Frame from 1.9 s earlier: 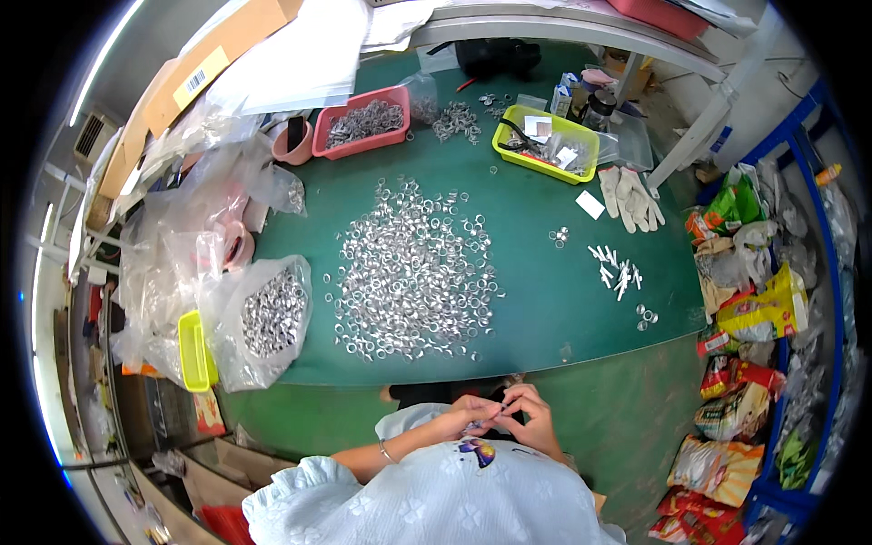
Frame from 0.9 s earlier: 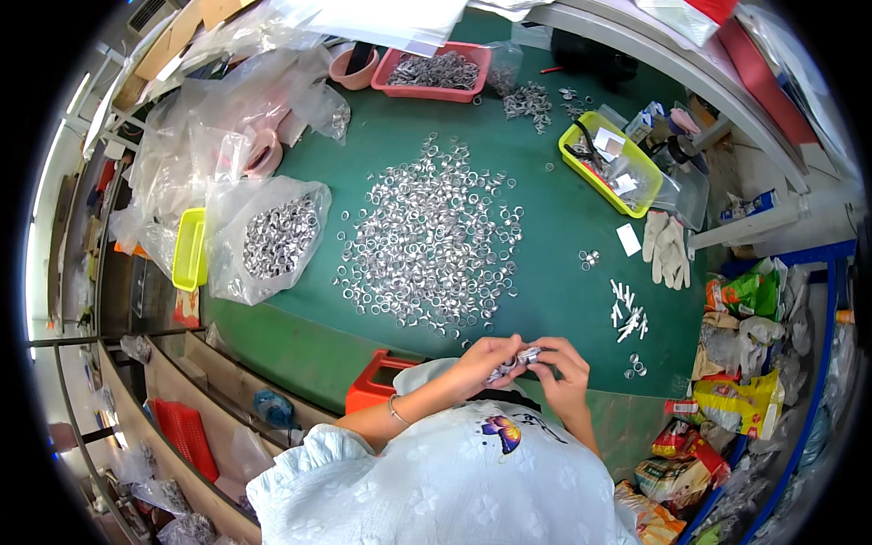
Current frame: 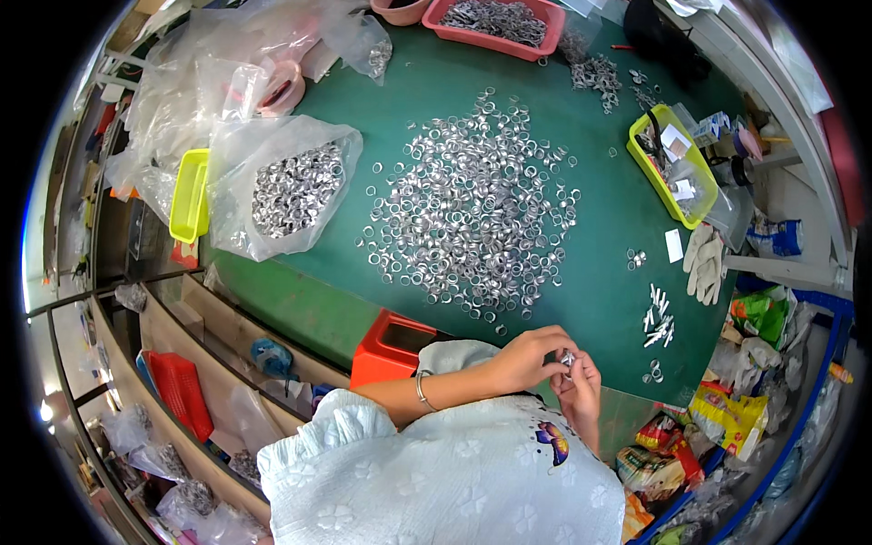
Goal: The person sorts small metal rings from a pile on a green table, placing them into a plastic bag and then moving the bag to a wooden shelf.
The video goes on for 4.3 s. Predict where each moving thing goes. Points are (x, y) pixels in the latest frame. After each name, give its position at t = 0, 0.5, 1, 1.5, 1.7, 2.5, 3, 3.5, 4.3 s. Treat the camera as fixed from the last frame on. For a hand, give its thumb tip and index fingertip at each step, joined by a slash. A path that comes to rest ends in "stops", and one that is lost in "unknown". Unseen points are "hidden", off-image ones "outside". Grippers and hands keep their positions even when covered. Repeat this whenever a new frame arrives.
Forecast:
handful of small metal parts: (567, 362) (578, 381) (628, 435) (609, 430) (615, 421) (637, 428) (629, 441) (623, 451) (638, 444)
small shiny metal ring: hidden hidden (604, 398) (545, 325) (578, 362) (645, 418) (629, 425) (620, 437) (628, 420)
left hand: (564, 370)/(576, 353) (572, 381)/(583, 370) (605, 399)/(610, 393) (558, 312)/(557, 299) (590, 347)/(600, 336) (651, 424)/(664, 402) (635, 427)/(640, 417) (624, 434)/(632, 424) (630, 412)/(639, 409)
right hand: (577, 358)/(565, 352) (584, 388)/(580, 370) (636, 436)/(637, 421) (625, 421)/(613, 415) (630, 413)/(620, 407) (619, 418)/(643, 405) (619, 430)/(642, 420) (608, 439)/(633, 429) (623, 432)/(643, 422)

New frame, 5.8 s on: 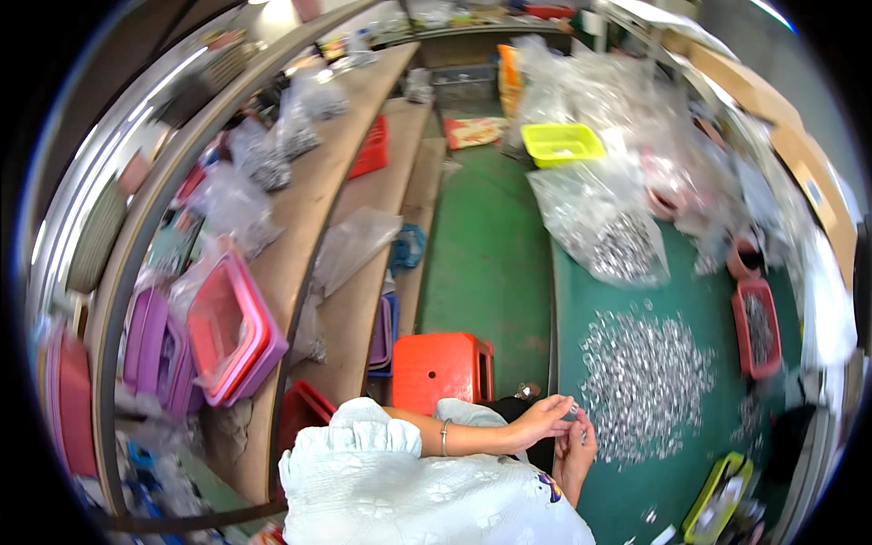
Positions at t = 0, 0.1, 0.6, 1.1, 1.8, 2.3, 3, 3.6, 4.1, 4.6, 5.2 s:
handful of small metal parts: (583, 436) (567, 426) (552, 282) hidden hidden hidden hidden hidden hidden hidden outside
small shiny metal ring: (574, 409) (554, 384) (392, 180) hidden hidden hidden hidden hidden hidden hidden hidden
left hand: (568, 398)/(577, 407) (549, 370)/(559, 378) (395, 178)/(388, 176) (291, 107)/(292, 110) (271, 133)/(265, 138) (310, 128)/(307, 131) (475, 237)/(474, 246) (491, 232)/(491, 239) (531, 260)/(528, 269) (543, 344)/(546, 352) outside
right hand: (576, 422)/(575, 416) (575, 407)/(568, 404) (554, 265)/(546, 268) (525, 214)/(523, 217) (438, 159)/(439, 163) (393, 166)/(396, 170) (428, 199)/(424, 202) (420, 231)/(419, 233) (444, 303)/(441, 309) (443, 383)/(440, 393) outside

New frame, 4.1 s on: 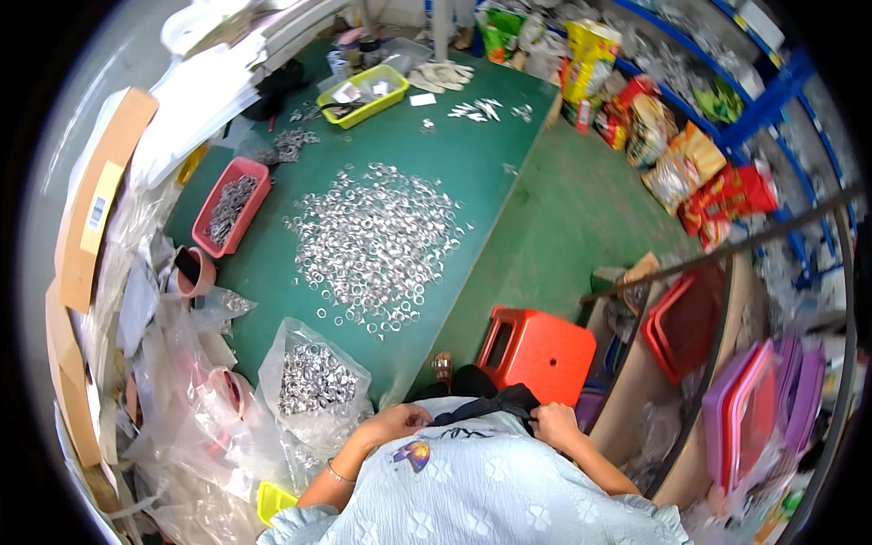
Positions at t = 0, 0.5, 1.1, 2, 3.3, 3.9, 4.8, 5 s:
handful of small metal parts: hidden hidden (641, 184) (724, 146) hidden (769, 431) hidden hidden
left hand: (424, 430)/(431, 423) (457, 339)/(456, 332) (567, 175)/(564, 175) (717, 147)/(724, 142) (783, 281)/(782, 285) (766, 297)/(763, 297) (751, 335)/(748, 336) (739, 306)/(734, 306)
right hand: (533, 425)/(537, 420) (562, 346)/(566, 338) (638, 170)/(631, 172) (722, 142)/(728, 145) (777, 349)/(776, 354) (769, 429)/(769, 432) (736, 255)/(734, 257) (728, 234)/(725, 234)

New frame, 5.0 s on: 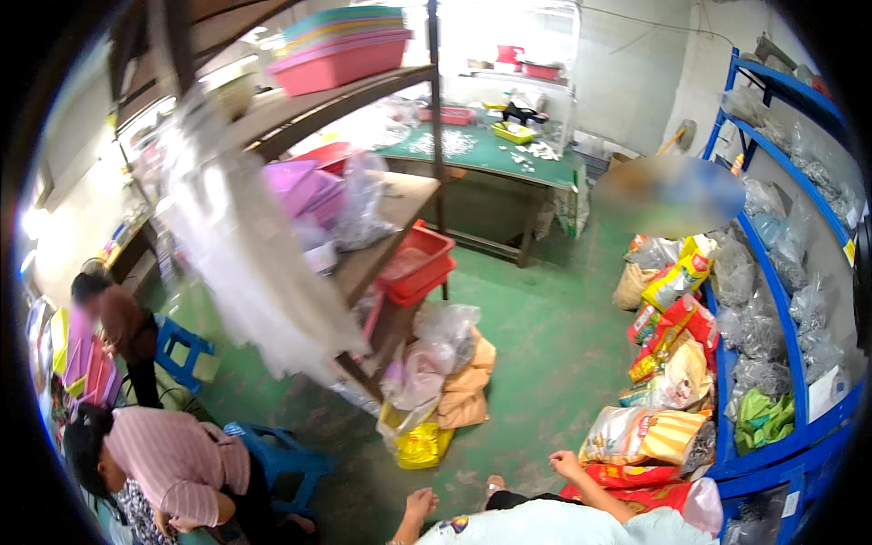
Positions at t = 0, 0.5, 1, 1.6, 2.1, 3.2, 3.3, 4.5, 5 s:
orange plastic stool: hidden (427, 232) (427, 232) (395, 266) (378, 303) (378, 303) (378, 303) (378, 303) hidden
pile of small metal rings: (443, 142) (443, 142) (443, 142) (443, 142) (443, 142) (449, 148) (450, 148) (456, 160) (458, 164)
left hand: (430, 492)/(432, 489) (508, 358)/(508, 362) (497, 269)/(496, 272) (432, 214)/(430, 215) (414, 166)/(404, 164) (435, 155)/(430, 151) (436, 155)/(431, 151) (450, 168)/(450, 160) (444, 164)/(443, 158)
right hand: (549, 460)/(547, 458) (556, 319)/(552, 318) (556, 256)/(554, 256) (457, 173)/(459, 163) (456, 170)/(458, 161) (453, 163)/(454, 157) (454, 162)/(455, 156) (460, 161)/(463, 155) (489, 111)/(490, 110)

